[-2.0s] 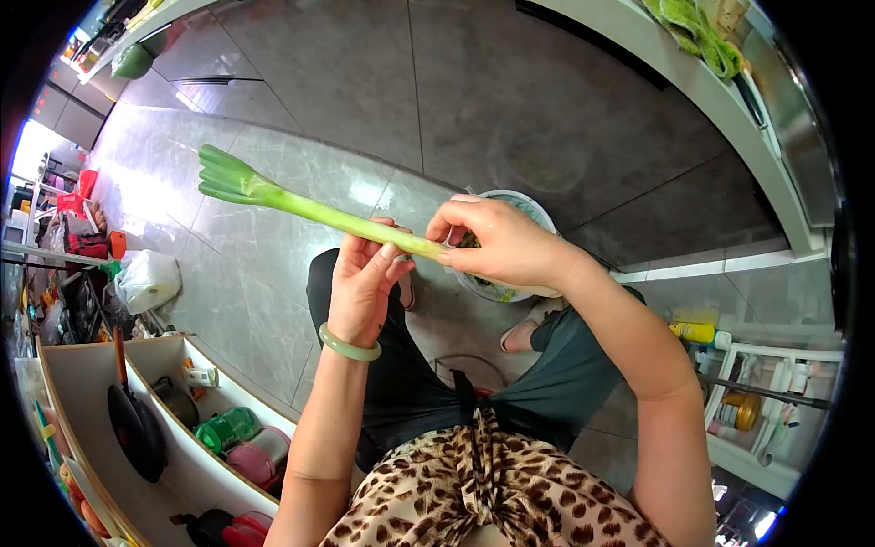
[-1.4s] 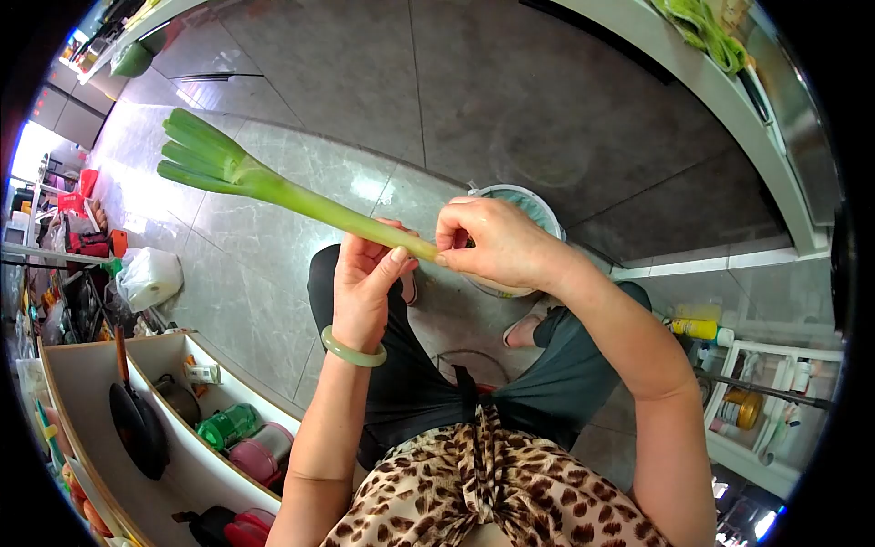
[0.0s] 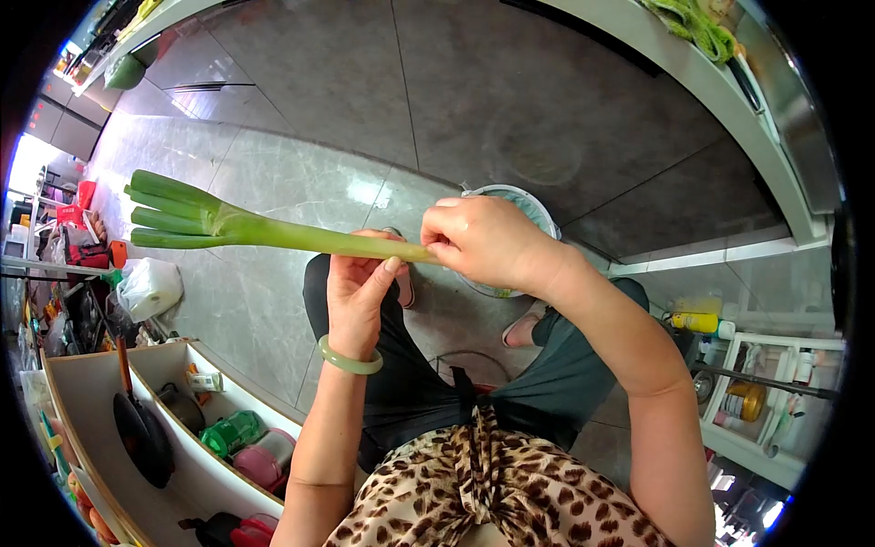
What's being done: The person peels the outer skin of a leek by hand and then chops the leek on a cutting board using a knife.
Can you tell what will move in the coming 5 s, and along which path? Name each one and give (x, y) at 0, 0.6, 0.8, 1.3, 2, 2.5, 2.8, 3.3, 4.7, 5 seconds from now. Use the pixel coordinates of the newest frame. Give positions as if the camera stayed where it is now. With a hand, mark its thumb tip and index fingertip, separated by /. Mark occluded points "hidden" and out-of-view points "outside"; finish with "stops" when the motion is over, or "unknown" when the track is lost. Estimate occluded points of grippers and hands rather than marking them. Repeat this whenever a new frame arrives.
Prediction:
long green and white leek: (336, 242) (342, 243) (343, 269) (353, 257) (349, 251) (363, 247) (355, 254) (346, 258) (351, 269) (351, 272)
left hand: (384, 237)/(369, 213) (395, 240)/(375, 219) (397, 241)/(377, 221) (406, 245)/(387, 220) (415, 240)/(396, 221) (411, 252)/(402, 224) (369, 241)/(362, 219) (356, 242)/(347, 218) (408, 241)/(393, 231) (411, 242)/(395, 231)
right hand: (422, 224)/(427, 219) (437, 240)/(442, 235) (435, 233)/(440, 225) (443, 209)/(435, 218) (380, 239)/(382, 226) (402, 230)/(414, 226) (488, 202)/(494, 204) (482, 207)/(480, 189) (452, 237)/(446, 229) (452, 236)/(448, 231)

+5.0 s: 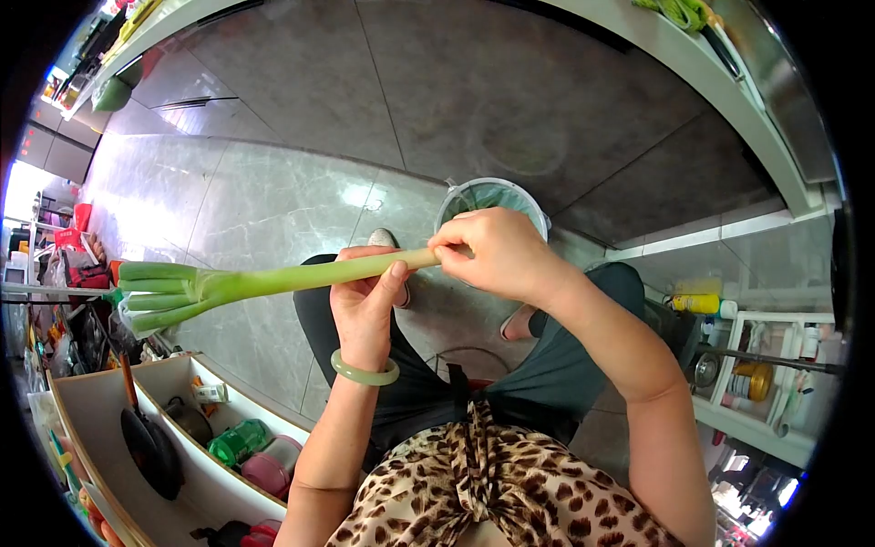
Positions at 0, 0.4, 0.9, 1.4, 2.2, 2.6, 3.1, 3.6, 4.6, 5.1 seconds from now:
long green and white leek: (336, 272) (335, 273) (337, 272) (334, 277) (339, 299) (341, 311) (342, 298) (338, 299) (329, 281) (314, 276)
left hand: (392, 239)/(377, 230) (391, 240)/(376, 230) (393, 240)/(377, 229) (393, 241)/(378, 228) (401, 245)/(386, 231) (406, 248)/(386, 234) (393, 243)/(376, 231) (394, 250)/(377, 235) (359, 248)/(343, 237) (337, 254)/(325, 239)
right hand: (434, 231)/(431, 226) (434, 229)/(431, 226) (437, 227)/(433, 224) (436, 229)/(434, 224) (440, 219)/(441, 216) (429, 212)/(433, 213) (441, 201)/(453, 202) (427, 221)/(433, 222) (510, 167)/(517, 165) (506, 145)/(500, 143)

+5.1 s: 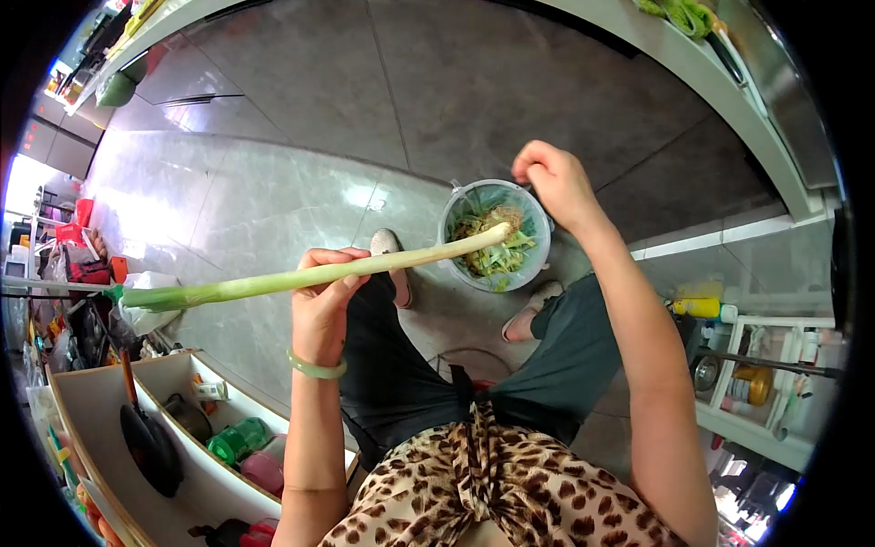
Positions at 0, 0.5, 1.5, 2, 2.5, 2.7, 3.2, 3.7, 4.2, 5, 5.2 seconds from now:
long green and white leek: (320, 275) (346, 266) (346, 267) (347, 265) (347, 263) (346, 262) (345, 262) (348, 261) (346, 266) (351, 271) (347, 280)
left hand: (343, 252)/(331, 238) (376, 245)/(367, 228) (387, 236)/(380, 240) (397, 243)/(389, 244) (393, 239)/(386, 239) (397, 239)/(390, 239) (393, 239)/(387, 243) (382, 227)/(374, 239) (384, 228)/(375, 239) (388, 231)/(380, 241) (381, 238)/(371, 246)
right hand: (512, 147)/(506, 145) (419, 251)/(417, 239) (438, 247)/(439, 240) (434, 247)/(443, 239) (431, 243)/(442, 239) (432, 245)/(442, 241) (430, 246)/(438, 242) (434, 247)/(433, 237) (436, 248)/(440, 242) (439, 256)/(442, 248) (441, 273)/(444, 266)

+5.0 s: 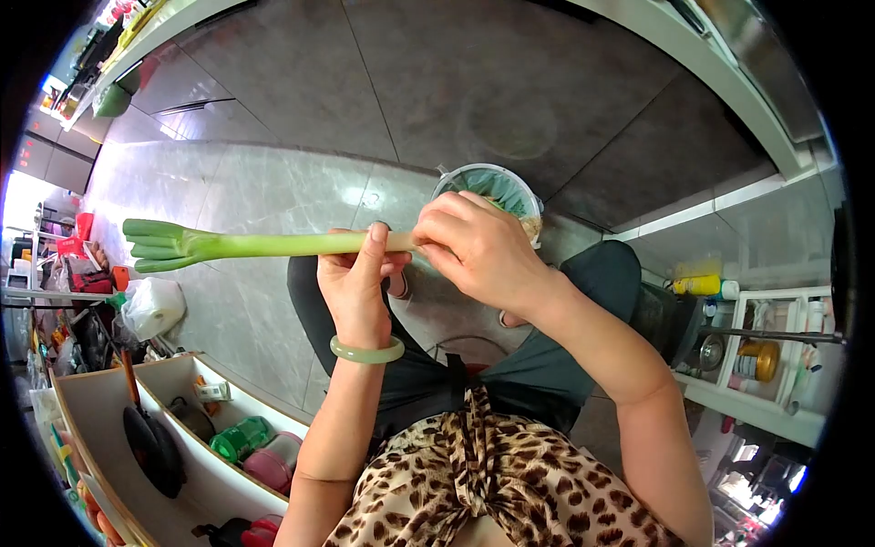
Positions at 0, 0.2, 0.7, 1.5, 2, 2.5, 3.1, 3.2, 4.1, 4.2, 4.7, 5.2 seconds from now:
long green and white leek: (334, 243) (330, 251) (336, 245) (316, 227) (345, 240) (329, 251) (324, 256) (324, 255) (327, 254) (323, 257) (326, 256) (329, 244)
left hand: (367, 203)/(361, 214) (360, 209)/(353, 219) (345, 200)/(339, 211) (282, 198)/(289, 202) (322, 206)/(332, 209) (343, 219)/(346, 221) (333, 228)/(334, 219) (332, 232)/(331, 221) (340, 228)/(341, 223) (339, 227)/(343, 223) (328, 226)/(327, 221) (333, 214)/(329, 211)
right hand: (419, 225)/(421, 216) (421, 241)/(423, 232) (483, 283)/(479, 276) (482, 202)/(481, 203) (490, 182)/(482, 175) (455, 242)/(464, 238) (458, 218)/(453, 212) (457, 228)/(450, 221) (453, 226)/(456, 224) (455, 216)/(458, 214) (516, 158)/(513, 161) (527, 167)/(523, 170)

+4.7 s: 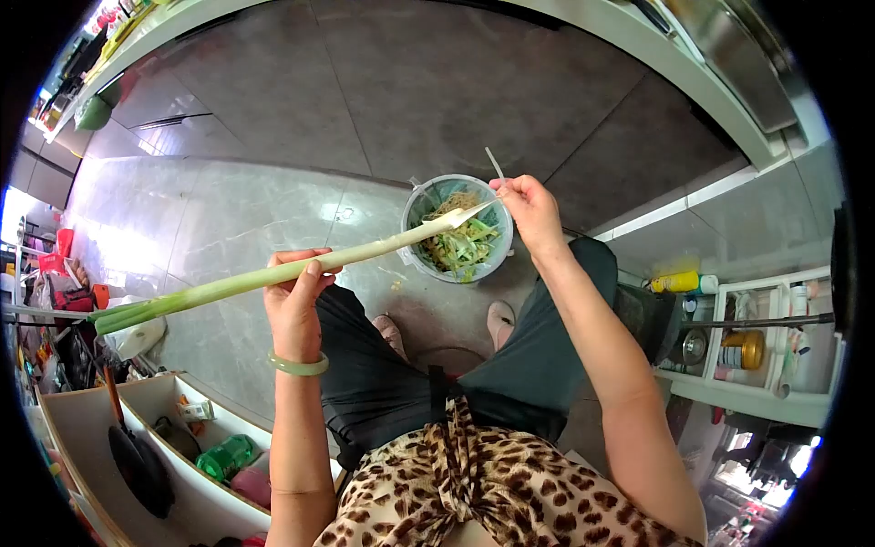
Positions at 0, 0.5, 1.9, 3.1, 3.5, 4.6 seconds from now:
long green and white leek: (301, 268) (304, 256) (301, 279) (327, 271) (325, 278) (324, 285)
left hand: (302, 238)/(301, 233) (306, 226)/(303, 223) (318, 251)/(312, 241) (347, 240)/(348, 238) (363, 248)/(357, 241) (361, 254)/(355, 242)
right hand: (487, 164)/(484, 167) (500, 174)/(495, 177) (481, 166)/(490, 172) (385, 249)/(379, 237) (388, 232)/(389, 243) (404, 198)/(402, 211)

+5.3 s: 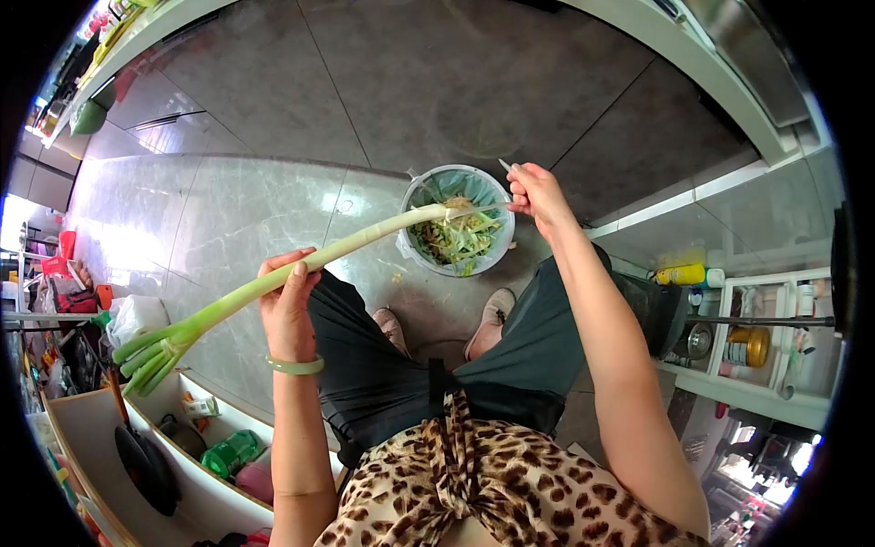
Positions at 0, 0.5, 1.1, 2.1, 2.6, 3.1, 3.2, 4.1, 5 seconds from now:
long green and white leek: (301, 267) (284, 272) (298, 282) (308, 273) (308, 280) (310, 287) (311, 289) (323, 293) (345, 296)
left hand: (288, 239)/(286, 233) (277, 247)/(273, 238) (305, 258)/(295, 227) (329, 237)/(331, 230) (337, 245)/(337, 236) (349, 254)/(347, 241) (352, 256)/(348, 241) (352, 244)/(351, 239) (364, 249)/(356, 246)
right hand: (502, 144)/(498, 156) (479, 170)/(473, 176) (403, 241)/(401, 224) (420, 237)/(423, 228) (420, 232)/(417, 232) (424, 231)/(426, 239) (425, 231)/(427, 239) (436, 213)/(444, 214) (462, 179)/(472, 177)

